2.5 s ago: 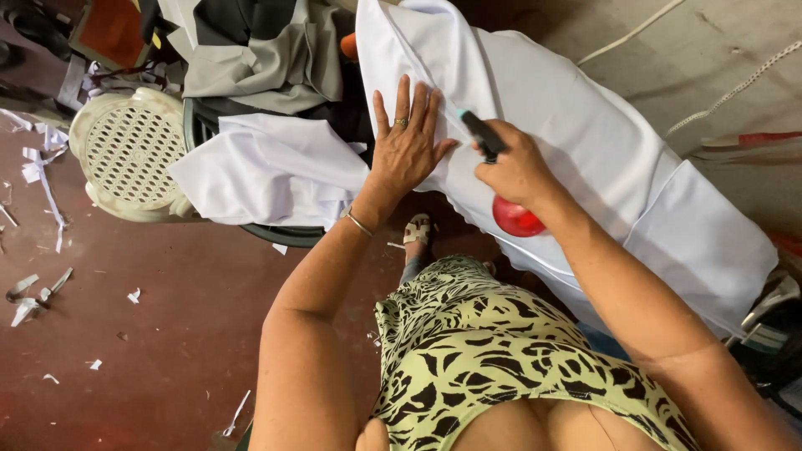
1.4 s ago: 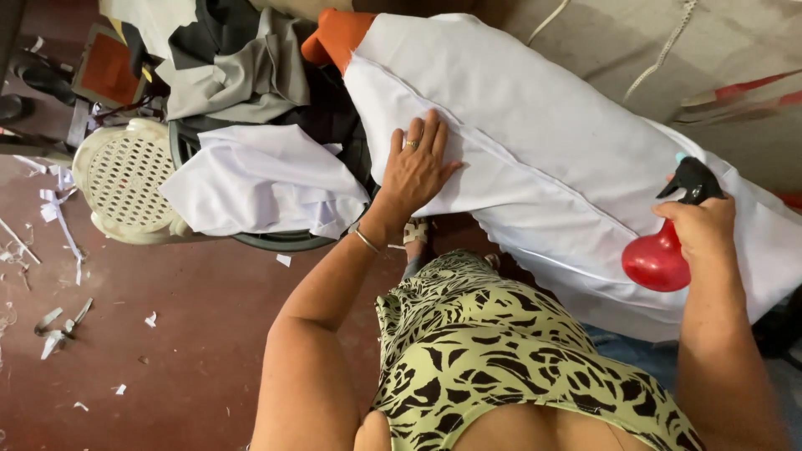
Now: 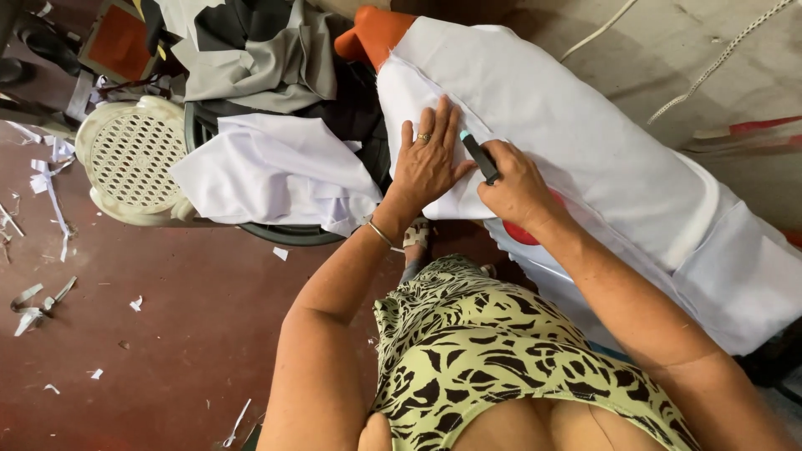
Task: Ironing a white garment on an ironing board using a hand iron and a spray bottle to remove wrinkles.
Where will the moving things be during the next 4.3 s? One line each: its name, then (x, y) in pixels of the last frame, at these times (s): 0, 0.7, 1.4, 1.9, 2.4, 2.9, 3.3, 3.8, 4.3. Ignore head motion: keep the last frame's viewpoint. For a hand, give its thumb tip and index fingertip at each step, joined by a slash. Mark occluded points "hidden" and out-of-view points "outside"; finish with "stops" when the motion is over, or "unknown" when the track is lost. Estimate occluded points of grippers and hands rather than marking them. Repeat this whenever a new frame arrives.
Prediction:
red spray bottle with black nozzle: (508, 198) (498, 175) (483, 151) (491, 146) (570, 269) (577, 328) (596, 369) (594, 355) (602, 318)
large white garment with seam: (570, 169) (568, 167) (558, 162) (573, 167) (574, 173) (574, 180) (579, 194) (574, 195) (596, 192)
left hand: (477, 163)/(456, 109) (466, 147)/(443, 94) (459, 127)/(421, 76) (456, 117)/(417, 66) unknown
right hand: (487, 182)/(479, 154) (475, 162)/(465, 132) (458, 131)/(452, 122) (474, 125)/(470, 116) (550, 263)/(546, 242) (564, 323)/(568, 291) (585, 363)/(588, 334) (579, 348)/(588, 315) (593, 310)/(596, 280)

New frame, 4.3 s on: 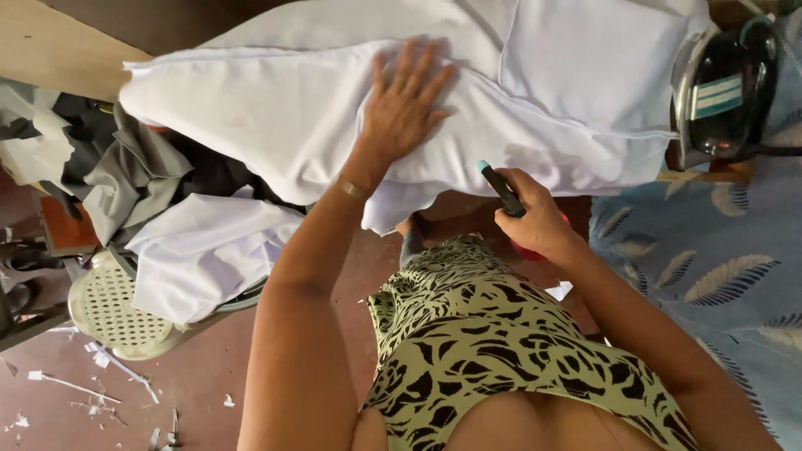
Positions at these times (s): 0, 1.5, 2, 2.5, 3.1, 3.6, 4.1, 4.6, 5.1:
red spray bottle with black nozzle: (516, 210) (451, 217) (535, 223) (542, 225) (559, 229) (586, 218) (581, 236) (569, 239) (538, 228)
large white garment with seam: (432, 100) (426, 97) (427, 88) (409, 90) (406, 97) (402, 91) (397, 93) (385, 105) (381, 105)
left hand: (449, 112)/(447, 65) (334, 73)/(311, 29) (438, 122)/(419, 69) (389, 102)/(373, 48) (503, 157)/(517, 119) (522, 149)/(524, 90) (518, 199)/(533, 160) (497, 212)/(518, 173) (488, 210)/(514, 174)
right hand: (504, 208)/(490, 179) (434, 219)/(413, 198) (524, 217)/(516, 202) (532, 216)/(525, 202) (548, 219)/(546, 203) (576, 202)/(576, 188) (567, 228)/(563, 213) (548, 232)/(546, 217) (511, 221)/(509, 193)

